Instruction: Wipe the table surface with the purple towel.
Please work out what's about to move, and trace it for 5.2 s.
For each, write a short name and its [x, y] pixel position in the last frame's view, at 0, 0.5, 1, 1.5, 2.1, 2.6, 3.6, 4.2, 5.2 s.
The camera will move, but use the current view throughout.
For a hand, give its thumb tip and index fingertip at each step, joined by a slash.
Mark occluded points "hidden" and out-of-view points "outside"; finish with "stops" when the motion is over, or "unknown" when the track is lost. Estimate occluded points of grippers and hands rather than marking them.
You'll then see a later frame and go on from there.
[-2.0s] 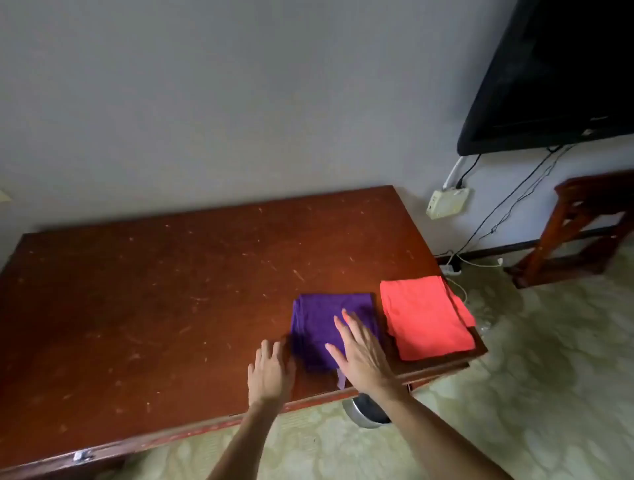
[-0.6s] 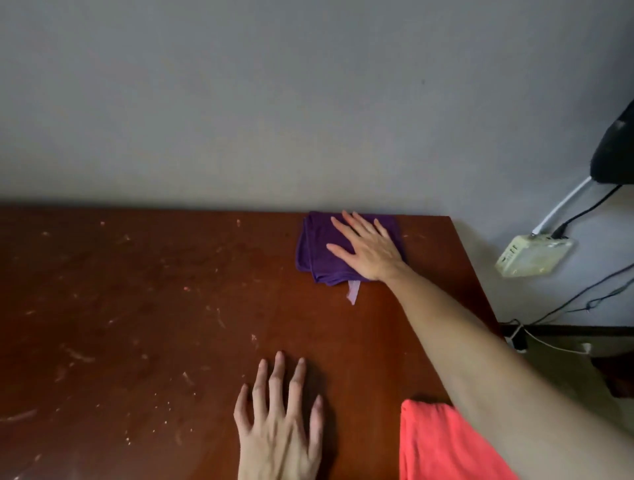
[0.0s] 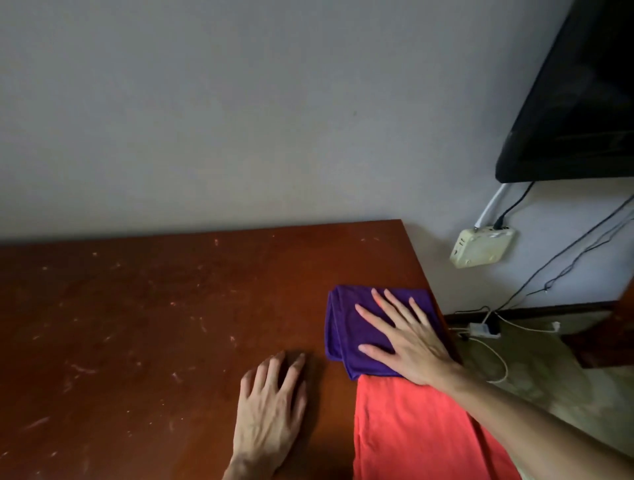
purple towel: [384, 330] [369, 251] [377, 272] [367, 309] [296, 243] [272, 343] [217, 279] [203, 315] [164, 262]
left hand: [303, 390]/[300, 363] [318, 359]/[318, 331] [319, 359]/[308, 342] [274, 417]/[272, 381] [276, 414]/[274, 378] [216, 439]/[211, 430] outside/[111, 469] outside/[104, 473] outside/[99, 466]
right hand: [363, 345]/[359, 304] [350, 252]/[351, 228] [354, 282]/[356, 252] [344, 329]/[336, 295] [270, 257]/[271, 232] [235, 374]/[241, 329] [177, 292]/[196, 261] [167, 340]/[176, 303] [126, 284]/[140, 254]

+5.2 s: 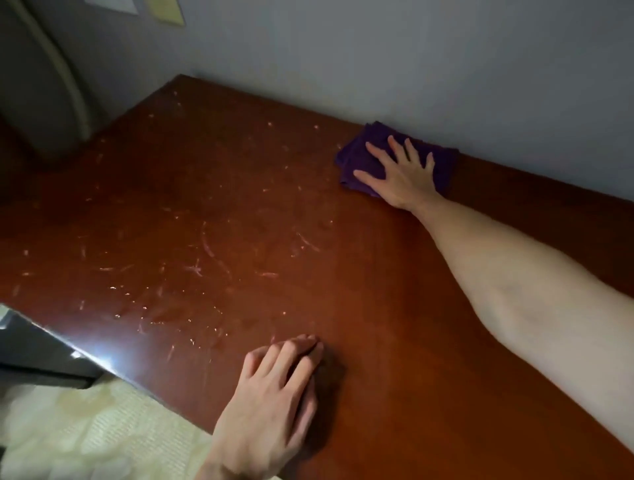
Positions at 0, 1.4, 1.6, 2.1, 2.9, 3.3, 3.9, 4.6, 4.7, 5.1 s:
purple towel: [396, 163] [229, 250] [228, 232] [322, 339] [343, 140] [338, 166] [216, 361] [326, 138] [327, 138] [270, 213]
left hand: [316, 387]/[323, 349] [141, 331]/[137, 334] [168, 346]/[168, 331] [219, 315]/[213, 315] [256, 298]/[249, 268] [254, 296]/[252, 273] [201, 254]/[219, 226] [206, 252]/[221, 225] [206, 252]/[220, 224] [143, 239]/[160, 237]
right hand: [356, 172]/[370, 144] [171, 274]/[188, 224] [180, 256]/[192, 210] [273, 378]/[279, 311] [304, 147]/[324, 120] [300, 176]/[318, 146] [155, 360]/[209, 315] [288, 135]/[313, 115] [287, 135]/[312, 116] [225, 220]/[259, 190]

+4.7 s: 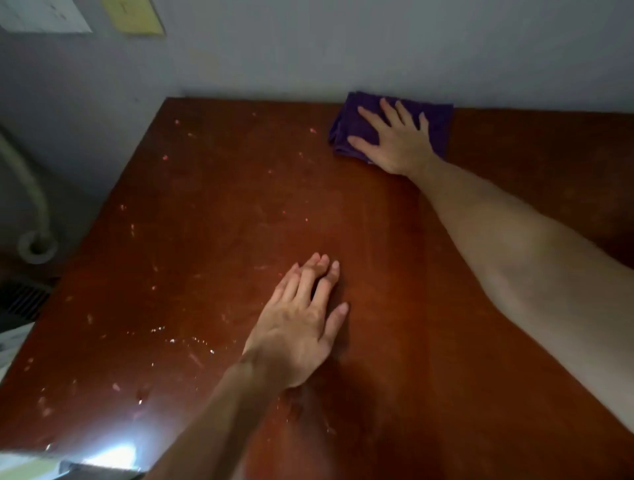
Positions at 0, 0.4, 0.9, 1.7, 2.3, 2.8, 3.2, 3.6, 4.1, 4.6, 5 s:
purple towel: [392, 129] [398, 234] [320, 423] [299, 134] [248, 384] [209, 285] [236, 128] [230, 131] [67, 436] [102, 302] [170, 136]
left hand: [344, 304]/[333, 264] [292, 319]/[298, 307] [159, 422]/[168, 380] [162, 430]/[177, 375] [144, 432]/[155, 394] [57, 344]/[73, 314] [70, 338]/[90, 304] [56, 335]/[84, 306] outside/[20, 343] outside/[24, 289] [82, 280]/[94, 252]
right hand: [348, 138]/[361, 108] [348, 258]/[362, 211] [248, 449]/[281, 369] [257, 147]/[278, 118] [190, 420]/[211, 343] [145, 306]/[182, 250] [194, 141]/[215, 108] [193, 146]/[211, 116] outside/[25, 402] [47, 301]/[62, 256] [129, 139]/[141, 113]

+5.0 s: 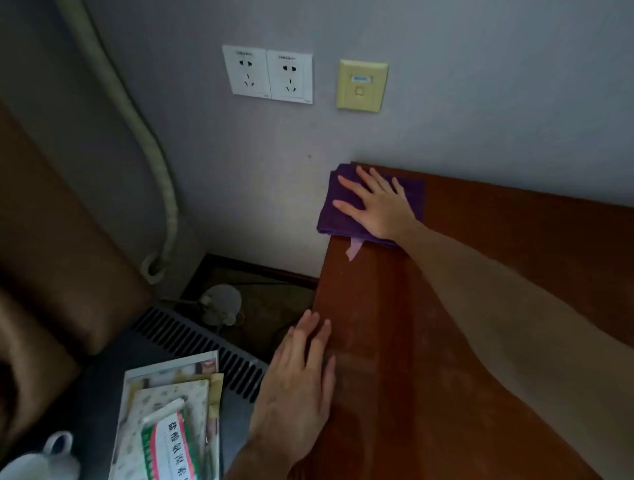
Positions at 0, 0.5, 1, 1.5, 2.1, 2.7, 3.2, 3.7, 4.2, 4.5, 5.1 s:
purple towel: [371, 205] [372, 221] outside [417, 256] [445, 228] [543, 472] [511, 227] [546, 289] outside outside [622, 243]
left hand: [333, 356]/[329, 322] [331, 350]/[324, 327] [268, 357]/[273, 355] [377, 397]/[369, 351] [382, 397]/[376, 349] [436, 407]/[420, 359] [455, 401]/[430, 350] [461, 406]/[433, 350] [553, 466]/[520, 419] [586, 422]/[557, 373] [600, 416]/[574, 363]
right hand: [338, 205]/[342, 178] [332, 225]/[342, 191] outside/[305, 429] [379, 254]/[396, 218] [407, 230]/[423, 198] [486, 461]/[493, 384] [476, 220]/[488, 193] [511, 296]/[514, 252] outside/[628, 432] [610, 341]/[616, 296] [591, 239]/[599, 211]

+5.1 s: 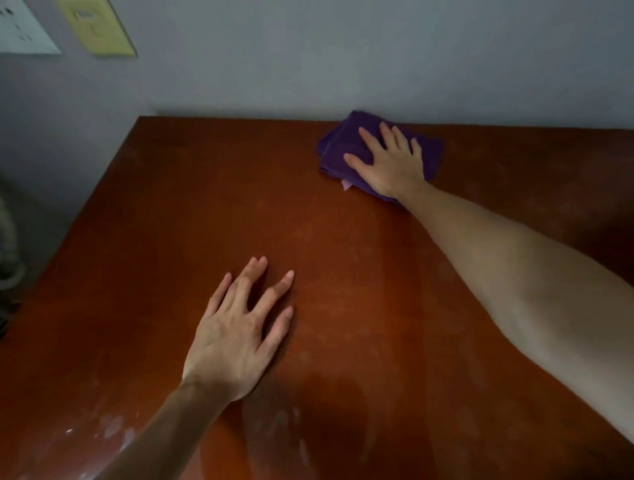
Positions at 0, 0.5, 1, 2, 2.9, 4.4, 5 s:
purple towel: [379, 156] [453, 399] [434, 209] [515, 348] [541, 156] outside outside
left hand: [288, 308]/[287, 268] [293, 318]/[288, 281] [428, 300]/[404, 267] [434, 299]/[411, 264] [616, 260]/[591, 232] outside [633, 251]/[609, 230]
right hand: [346, 156]/[363, 130] [430, 458]/[457, 382] [418, 200]/[436, 169] [575, 400]/[575, 335] [566, 150]/[571, 125] outside outside

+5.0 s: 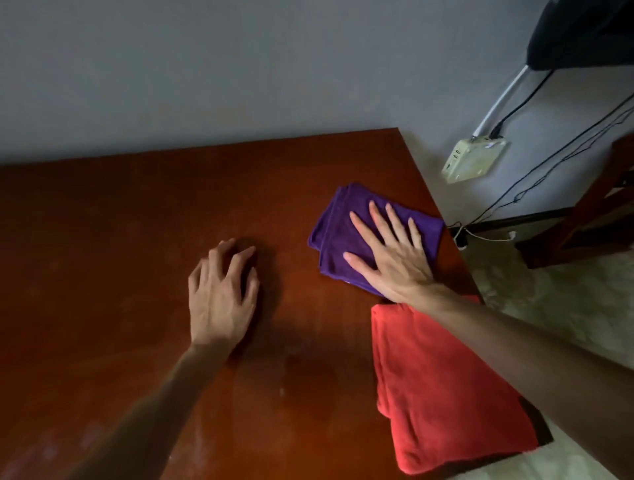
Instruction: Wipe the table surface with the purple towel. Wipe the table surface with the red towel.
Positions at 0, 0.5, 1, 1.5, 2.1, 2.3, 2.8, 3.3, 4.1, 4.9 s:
purple towel: [376, 240] [318, 159] [303, 253] [294, 418] [300, 418] stops
red towel: [448, 388] [448, 388] [448, 388] [448, 388] [435, 344] [414, 265] [372, 151] [362, 246] [314, 180] [267, 296]
left hand: [252, 273]/[249, 251] [232, 284]/[237, 253] [200, 282]/[194, 260] [188, 438]/[190, 401] [320, 328]/[312, 302] [319, 308]/[319, 275] [319, 300]/[319, 269] [314, 294]/[302, 269] [196, 313]/[197, 279] [158, 332]/[165, 303]
right hand: [348, 256]/[354, 215] [282, 163]/[295, 135] [265, 287]/[273, 240] outside/[262, 419] [392, 342]/[387, 299] [377, 261]/[368, 229] [344, 147]/[340, 125] [322, 248]/[318, 215] [274, 177]/[274, 153] [215, 300]/[217, 258]

